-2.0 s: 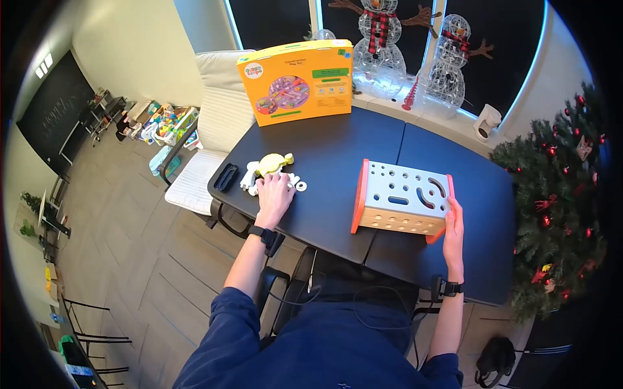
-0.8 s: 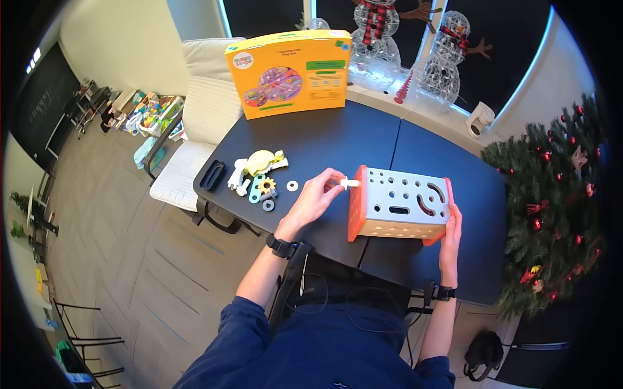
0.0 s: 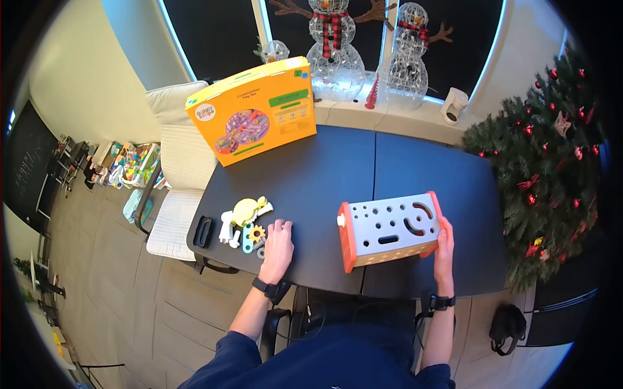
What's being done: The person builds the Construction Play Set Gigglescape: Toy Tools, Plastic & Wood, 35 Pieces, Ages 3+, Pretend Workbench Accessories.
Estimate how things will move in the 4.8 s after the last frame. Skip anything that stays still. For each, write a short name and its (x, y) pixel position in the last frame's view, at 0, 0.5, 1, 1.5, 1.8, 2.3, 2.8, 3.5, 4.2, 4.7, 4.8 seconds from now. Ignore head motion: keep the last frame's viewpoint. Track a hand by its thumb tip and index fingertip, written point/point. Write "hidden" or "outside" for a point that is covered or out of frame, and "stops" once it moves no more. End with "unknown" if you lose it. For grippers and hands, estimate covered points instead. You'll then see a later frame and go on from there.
wooden toy toolbox with orange ends: (390, 230) (392, 228) (392, 228) (392, 228) (392, 228) (392, 227) (394, 235) (392, 251) (393, 246) stops
white toy bolt: (341, 221) (341, 221) (341, 221) (341, 221) (341, 221) (345, 232) (349, 244) (353, 266) (350, 262) stops
white toy nut: (303, 244) (320, 252) (357, 288) (386, 281) (418, 266) (414, 258) (434, 247) (426, 234) (426, 226) (431, 231) (409, 248)
left hand: (284, 237)/(289, 223) (322, 254)/(318, 247) (365, 286)/(359, 271) (353, 278)/(357, 271) (325, 228)/(325, 213) (334, 203)/(343, 197) (332, 233)/(337, 219) (335, 252)/(349, 270) (338, 254)/(326, 231) (363, 265)/(343, 231) (360, 262)/(343, 230)
right hand: (445, 229)/(438, 217) (428, 246)/(429, 236) (365, 296)/(364, 284) (385, 286)/(389, 277) (419, 267)/(425, 262) (414, 259)/(418, 254) (434, 251)/(433, 243) (428, 234)/(430, 230) (427, 227)/(431, 224) (429, 235)/(437, 226) (407, 257)/(413, 244)

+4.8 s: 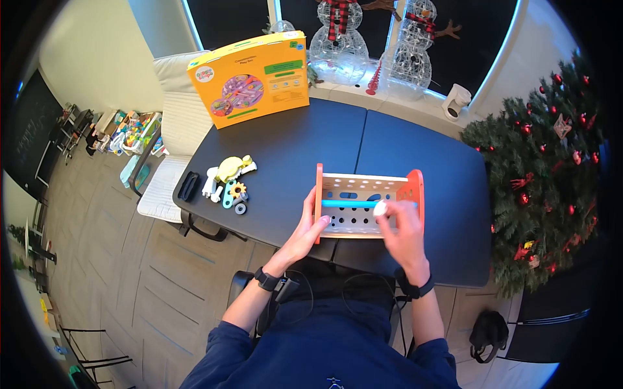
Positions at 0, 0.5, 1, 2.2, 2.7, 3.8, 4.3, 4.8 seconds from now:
white toy nut: (380, 208) (336, 220) (332, 219) hidden (330, 218) hidden hidden hidden
right hand: (378, 219)/(385, 206) (339, 222)/(342, 218) (332, 220)/(336, 216) stops

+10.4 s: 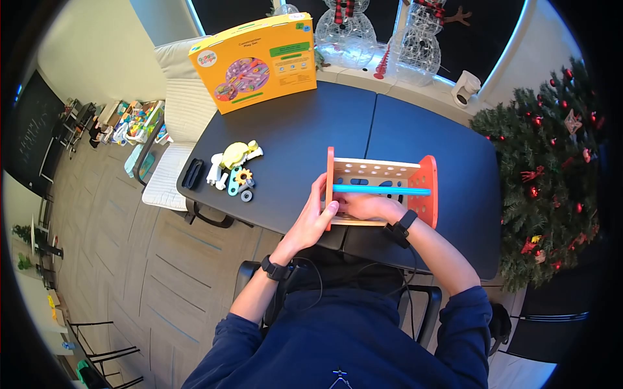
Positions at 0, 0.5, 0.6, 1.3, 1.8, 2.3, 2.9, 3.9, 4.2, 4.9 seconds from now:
wooden toy toolbox with orange ends: (380, 190) (380, 190) (380, 190) (380, 192) (378, 194) (378, 196) (374, 170) stops
white toy bolt: hidden hidden hidden hidden (339, 208) (318, 144) stops
yellow-orange toy gear: (244, 177) (244, 177) (244, 177) (244, 177) (244, 177) (244, 177) (244, 177) (244, 176) (244, 175) (283, 180)
left hand: (337, 203)/(327, 174) (337, 204)/(327, 173) (338, 203)/(327, 174) (336, 206)/(327, 176) (336, 207)/(327, 178) (312, 195)/(318, 173) (322, 197)/(317, 164) (248, 182)/(254, 173) (238, 181)/(241, 174) (268, 196)/(284, 180)
right hand: (331, 208)/(330, 201) (333, 210)/(332, 201) (331, 209)/(328, 201) (331, 209)/(331, 204) (423, 209)/(423, 204) (453, 186)/(428, 184) (421, 207)/(424, 180) (406, 228)/(408, 220) (367, 249)/(363, 242) (311, 216)/(309, 208)

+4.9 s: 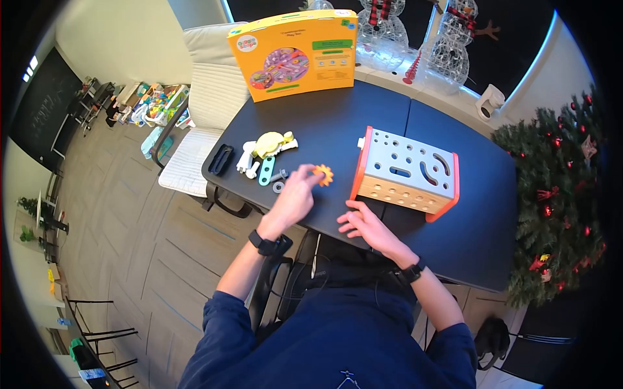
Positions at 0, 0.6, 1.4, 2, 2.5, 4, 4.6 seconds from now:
yellow-orange toy gear: (323, 175) (334, 211) (348, 218) (359, 209) (387, 214) (392, 206) (393, 203)
white toy bolt: (290, 145) (290, 145) (314, 173) (341, 206) (379, 222) (392, 197) (391, 195)
left hand: (304, 189)/(321, 175) (290, 157)/(290, 149) (305, 149)/(294, 144) (344, 212)/(341, 198) (374, 229)/(378, 209) (392, 211)/(395, 174) (390, 210)/(389, 168)
right hand: (349, 214)/(344, 205) (336, 211)/(333, 219) (348, 218)/(345, 226) (363, 213)/(353, 212) (387, 223)/(382, 203) (388, 219)/(392, 198) (389, 212)/(392, 197)

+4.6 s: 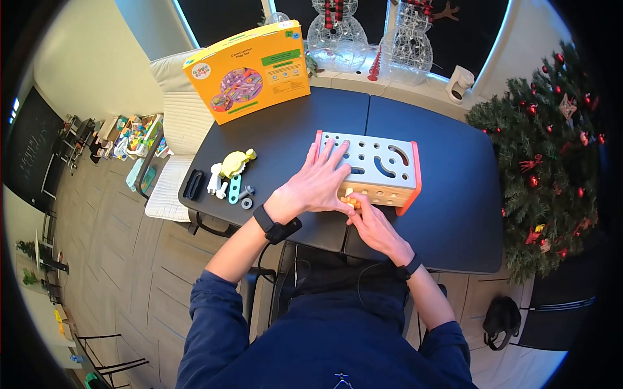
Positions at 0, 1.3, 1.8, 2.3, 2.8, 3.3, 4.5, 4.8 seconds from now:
gray toy bolt: (247, 192) (247, 192) (247, 192) (247, 192) (273, 199) (339, 227) (382, 201) (381, 194)
left hand: (349, 210)/(341, 169) (346, 203)/(341, 172) (345, 200)/(343, 171) (252, 197)/(239, 184) (268, 203)/(267, 195) (333, 234)/(335, 226) (356, 218)/(362, 208) (354, 220)/(360, 208)
right hand: (350, 212)/(350, 197) (351, 203)/(347, 188) (352, 207)/(356, 186) (360, 224)/(359, 207) (342, 232)/(340, 224) (342, 233)/(343, 222) (386, 213)/(391, 188) (384, 201)/(392, 174)

